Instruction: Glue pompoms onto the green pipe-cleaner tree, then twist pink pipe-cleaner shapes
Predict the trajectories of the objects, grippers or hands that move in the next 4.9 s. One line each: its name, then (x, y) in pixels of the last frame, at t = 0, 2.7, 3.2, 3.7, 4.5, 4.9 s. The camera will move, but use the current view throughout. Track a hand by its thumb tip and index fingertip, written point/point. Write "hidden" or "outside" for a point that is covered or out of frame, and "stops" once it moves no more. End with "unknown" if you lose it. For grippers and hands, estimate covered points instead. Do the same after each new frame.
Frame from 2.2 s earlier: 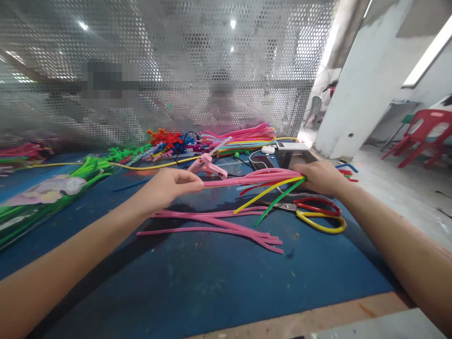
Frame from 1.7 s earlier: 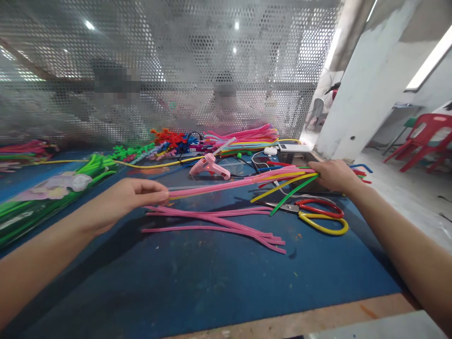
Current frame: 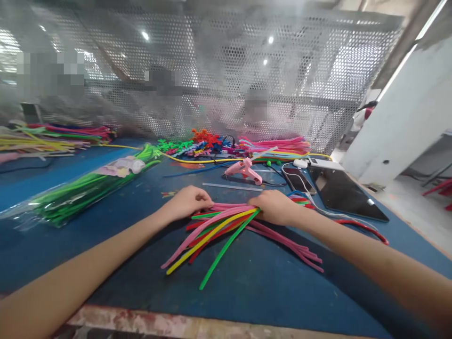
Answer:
bundle of mixed-color pipe cleaners: (244, 217) (275, 140) stops
bundle of pink pipe cleaners: (254, 226) (258, 221) (258, 225) (238, 215) (248, 218) (244, 223)
left hand: (215, 205)/(210, 209) (262, 234)/(275, 232) (265, 235)/(275, 218) (254, 214)/(263, 209) (254, 210)/(253, 217) (252, 217)/(240, 214)

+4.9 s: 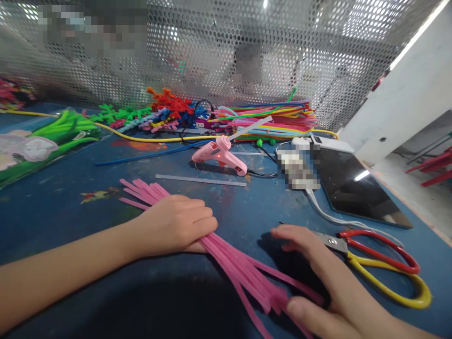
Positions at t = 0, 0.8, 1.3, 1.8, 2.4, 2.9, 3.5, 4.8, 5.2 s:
bundle of pink pipe cleaners: (212, 245) (214, 259) (210, 255) (209, 252) (193, 245) (192, 247) (210, 250) (242, 237) (240, 277)
left hand: (220, 249)/(206, 233) (247, 304)/(242, 255) (238, 275)/(246, 262) (241, 277)/(252, 259) (108, 172)/(135, 176) (120, 179)/(158, 185) (144, 184)/(173, 187) (103, 172)/(128, 172) (135, 185)/(147, 186)
right hand: (289, 296)/(280, 237) (294, 269)/(284, 242) unknown

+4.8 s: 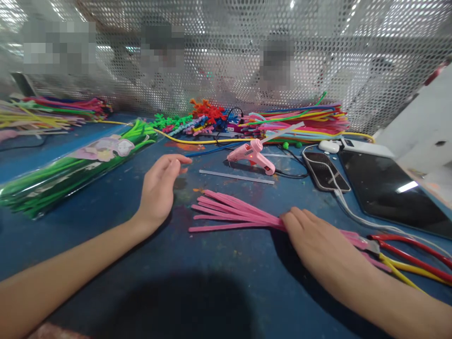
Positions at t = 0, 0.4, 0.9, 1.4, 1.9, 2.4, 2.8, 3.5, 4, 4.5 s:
bundle of pink pipe cleaners: (272, 222) (275, 258) hidden hidden (249, 241) (209, 218) (198, 213) (191, 230) (186, 318) (114, 179)
single pink pipe cleaner: hidden hidden hidden hidden hidden hidden hidden (220, 266) (246, 234) (230, 228)
left hand: (179, 161)/(191, 163) (197, 171)/(202, 174) (197, 169)/(200, 172) (227, 215)/(234, 214) (259, 215)/(271, 230) (213, 171)/(219, 181) (197, 161)/(202, 166) (207, 165)/(205, 169) (256, 233)/(247, 224) (169, 164)/(165, 166)
right hand: (303, 234)/(291, 238) (272, 282)/(286, 261) (337, 210)/(344, 216) (339, 189)/(341, 206) (230, 243)/(239, 260) (235, 244)/(242, 270) (232, 255)/(240, 283) (242, 259)/(248, 283) (255, 225)/(254, 240) (287, 196)/(280, 206)

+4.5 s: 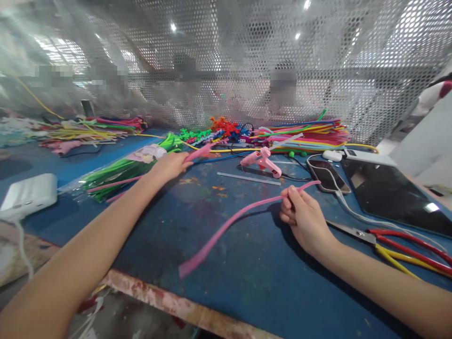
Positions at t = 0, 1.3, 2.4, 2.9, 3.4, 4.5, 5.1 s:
bundle of pink pipe cleaners: (159, 172) (148, 182) stops
single pink pipe cleaner: (244, 210) (276, 199) (287, 194) (284, 182) (275, 191) (269, 257) (259, 249)
left hand: (195, 165)/(191, 167) (262, 227)/(288, 228) (254, 208)/(274, 205) (250, 180)/(253, 169) (236, 166)/(236, 170) (285, 221)/(277, 227) (286, 221)/(279, 228)
right hand: (288, 184)/(284, 195) (315, 182)/(313, 192) (338, 171)/(336, 185) (331, 172)/(328, 185) (313, 179)/(306, 192) (267, 230)/(272, 262) (282, 211)/(280, 219)

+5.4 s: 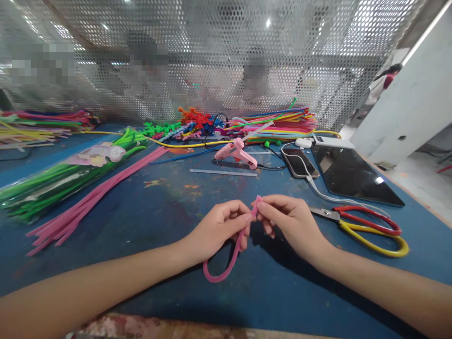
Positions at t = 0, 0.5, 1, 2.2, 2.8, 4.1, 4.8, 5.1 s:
single pink pipe cleaner: (232, 250) (233, 248) (234, 247) (257, 199) (265, 209) (269, 194) (268, 192) (267, 189)
left hand: (257, 216)/(251, 223) (257, 217)/(251, 222) (258, 218)/(250, 227) (249, 222)/(253, 204) (248, 210)/(255, 200) (244, 199)/(245, 198) (237, 187)/(242, 189) (235, 185)/(241, 183)
right hand: (256, 203)/(255, 218) (259, 200)/(257, 213) (260, 199)/(256, 207) (274, 184)/(278, 194) (292, 210)/(294, 218) (298, 189)/(303, 202) (296, 198)/(300, 209) (296, 200)/(295, 208)

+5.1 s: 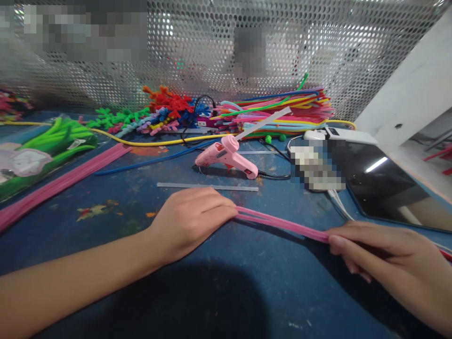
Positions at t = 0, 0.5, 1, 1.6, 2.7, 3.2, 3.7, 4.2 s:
right hand: (331, 246)/(325, 254) (336, 243)/(317, 233) (332, 246)/(323, 228) (325, 255)/(317, 231) (327, 248)/(323, 237) (329, 246)/(318, 232) (335, 240)/(320, 224) (334, 236)/(328, 221)

